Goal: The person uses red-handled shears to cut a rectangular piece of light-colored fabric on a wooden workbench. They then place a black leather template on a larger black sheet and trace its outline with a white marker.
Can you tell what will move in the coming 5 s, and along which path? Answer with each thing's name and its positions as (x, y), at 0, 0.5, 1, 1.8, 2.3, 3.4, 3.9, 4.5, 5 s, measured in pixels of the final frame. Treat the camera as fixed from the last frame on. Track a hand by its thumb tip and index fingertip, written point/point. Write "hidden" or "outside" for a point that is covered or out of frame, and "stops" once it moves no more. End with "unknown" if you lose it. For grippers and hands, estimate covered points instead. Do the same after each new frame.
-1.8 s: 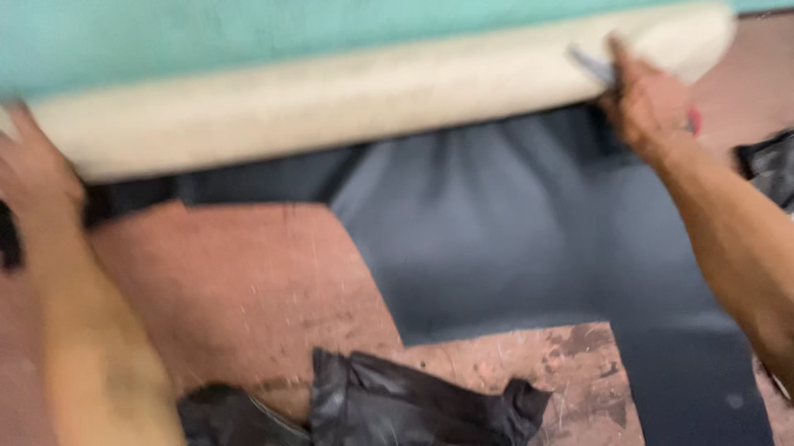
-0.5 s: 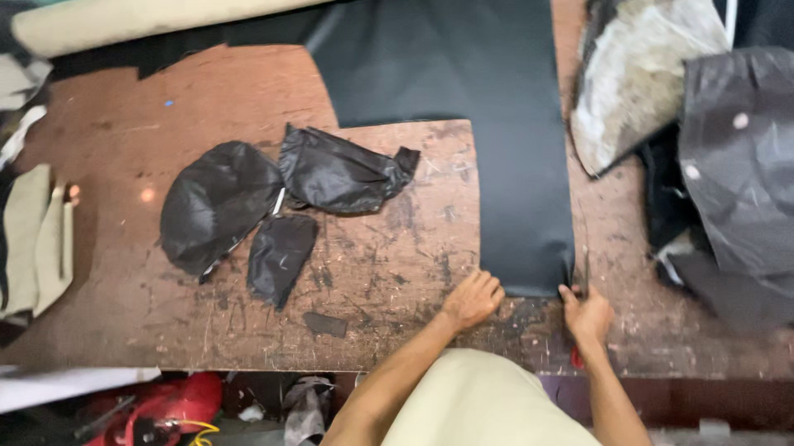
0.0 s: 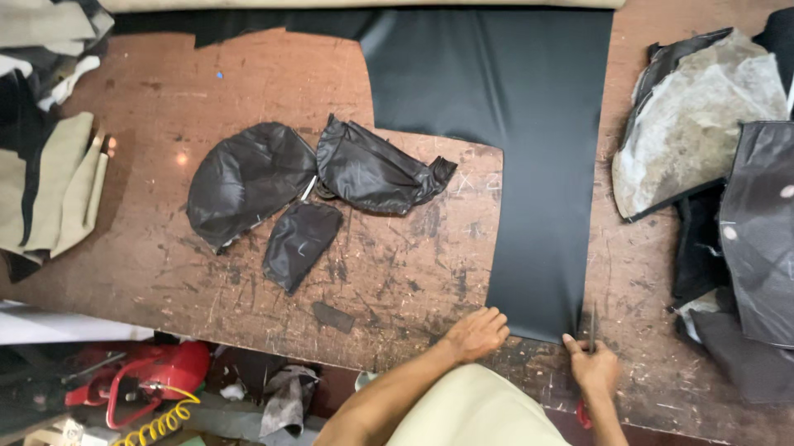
black leather sheet on a cream-backed roll: (515, 93) (523, 125) stops
red-handled shears: (591, 353) (628, 339) (624, 352) stops
curved black leather template marked L: (376, 171) (376, 171) (394, 191) (528, 271) (537, 258) stops
left hand: (498, 338)/(496, 335) (463, 244)/(458, 229) (422, 240)/(427, 221) (509, 233)/(498, 221) (527, 223)/(506, 204) (517, 313)/(520, 277) (515, 316)/(525, 285) (512, 316)/(531, 291) (499, 296)/(496, 274)
right hand: (565, 333)/(581, 345) (613, 333)/(635, 337) (573, 301)/(580, 292) (552, 303)/(564, 293) (553, 306)/(569, 302) (548, 318)/(567, 303) (551, 323)/(558, 307) (538, 318)/(543, 301) (529, 325)/(522, 304)

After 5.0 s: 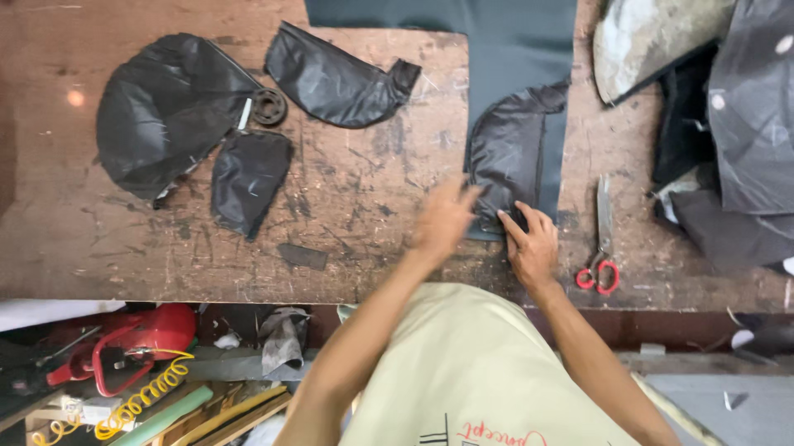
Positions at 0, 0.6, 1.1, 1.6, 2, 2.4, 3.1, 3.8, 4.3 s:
round metal weight: (267, 107) (267, 107) (272, 100) (354, 124) (512, 205) (509, 208) stops
left hand: (475, 207)/(470, 184) (311, 265)/(312, 238) (287, 117)/(260, 79) (353, 120)/(344, 118) (503, 236)/(529, 192) (497, 234)/(527, 195) (493, 236)/(523, 196) (499, 233)/(522, 187) (485, 133)/(482, 109)
right hand: (508, 232)/(500, 212) (507, 235)/(499, 213) (507, 236)/(503, 218) (508, 237)/(506, 220) (510, 234)/(532, 216) (509, 236)/(537, 215) (528, 234)/(539, 222) (529, 236)/(539, 225) (512, 154)/(520, 132)

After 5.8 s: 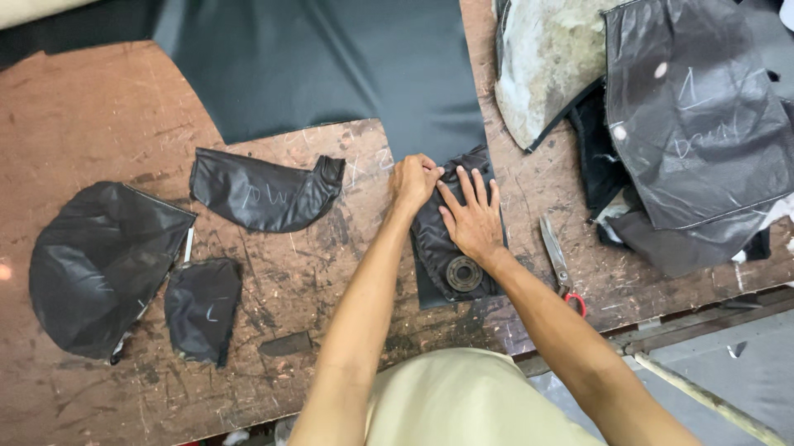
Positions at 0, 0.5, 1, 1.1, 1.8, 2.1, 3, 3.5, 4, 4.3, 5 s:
flat dark metal bar: (285, 344) (285, 344) (285, 344) (285, 344) (285, 344) (285, 344) (290, 343) (418, 198) (438, 173) (439, 173) (438, 182)
left hand: (440, 167)/(433, 164) (446, 164)/(442, 157) (453, 150)/(452, 149) (454, 150)/(451, 148) (423, 174)/(420, 169) (418, 186)/(412, 173) (289, 358)/(289, 325) (427, 213)/(405, 194) (448, 187)/(431, 170) (449, 184)/(431, 164) (448, 282)/(442, 254)
right hand: (440, 208)/(440, 180) (439, 208)/(449, 172) (437, 209)/(452, 167) (438, 209)/(453, 166) (438, 206)/(441, 163) (425, 217)/(443, 161) (424, 217)/(443, 158) (423, 219)/(448, 153) (437, 195)/(457, 146) (437, 198)/(458, 151) (477, 283)/(482, 262)

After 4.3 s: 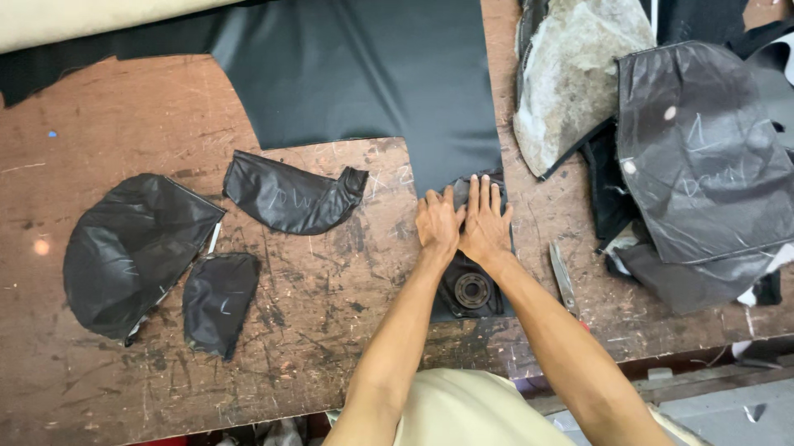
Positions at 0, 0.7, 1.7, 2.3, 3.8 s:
left hand: (465, 207)/(450, 187) (457, 301)/(453, 273) (448, 282)/(449, 246) (472, 244)/(488, 188) (496, 301)/(494, 259)
right hand: (452, 219)/(477, 176) (486, 304)/(492, 283) (497, 278)/(506, 266) (496, 295)/(507, 288) (524, 299)/(529, 291)

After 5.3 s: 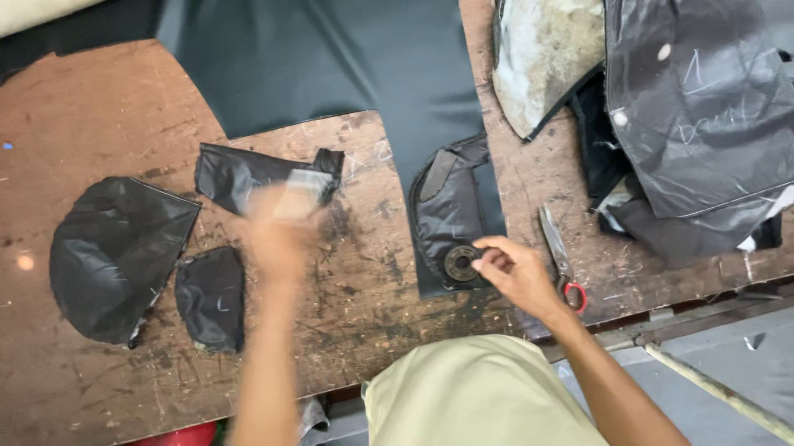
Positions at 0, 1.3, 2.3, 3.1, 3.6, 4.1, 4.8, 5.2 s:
white marker pen: (301, 188) (516, 177) (525, 190) (513, 212) (519, 233) (518, 224) (529, 256) (521, 258)
left hand: (302, 209)/(302, 208) (465, 209)/(463, 179) (468, 213)/(462, 175) (468, 213)/(465, 187) (468, 219)/(466, 187) (472, 245)/(472, 206) (472, 243)/(473, 215) (480, 268)/(478, 240)
right hand: (478, 268)/(477, 249) (497, 177)/(499, 177) (505, 192)/(506, 190) (500, 213)/(498, 206) (505, 232)/(503, 226) (508, 225)/(502, 215) (517, 260)/(511, 250) (510, 257)/(508, 246)

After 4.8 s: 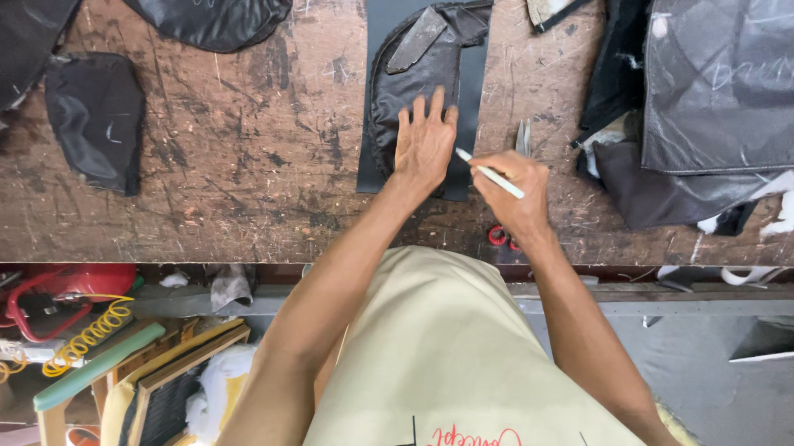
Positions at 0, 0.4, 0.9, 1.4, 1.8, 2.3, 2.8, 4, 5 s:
curved black leather template marked L: (416, 89) (416, 89) (416, 89) (416, 89) (416, 89) (416, 89) (418, 99) (417, 101) (413, 108)
white marker pen: (490, 173) (481, 174) (480, 176) (476, 207) (473, 228) (523, 165) (519, 138) (549, 80) (551, 66)
left hand: (436, 146)/(447, 113) (435, 177)/(443, 145) (438, 188)/(445, 156) (441, 187)/(445, 157) (439, 186)/(445, 156) (443, 120)/(452, 96) (454, 36)/(473, 35) (458, 42)/(475, 41) (459, 73)/(476, 45)
right hand: (476, 173)/(474, 160) (470, 168)/(472, 155) (469, 171)/(471, 159) (465, 199)/(466, 190) (463, 225)/(462, 217) (508, 156)/(510, 143) (505, 126)/(505, 118) (536, 65)/(541, 61) (535, 45)/(537, 41)

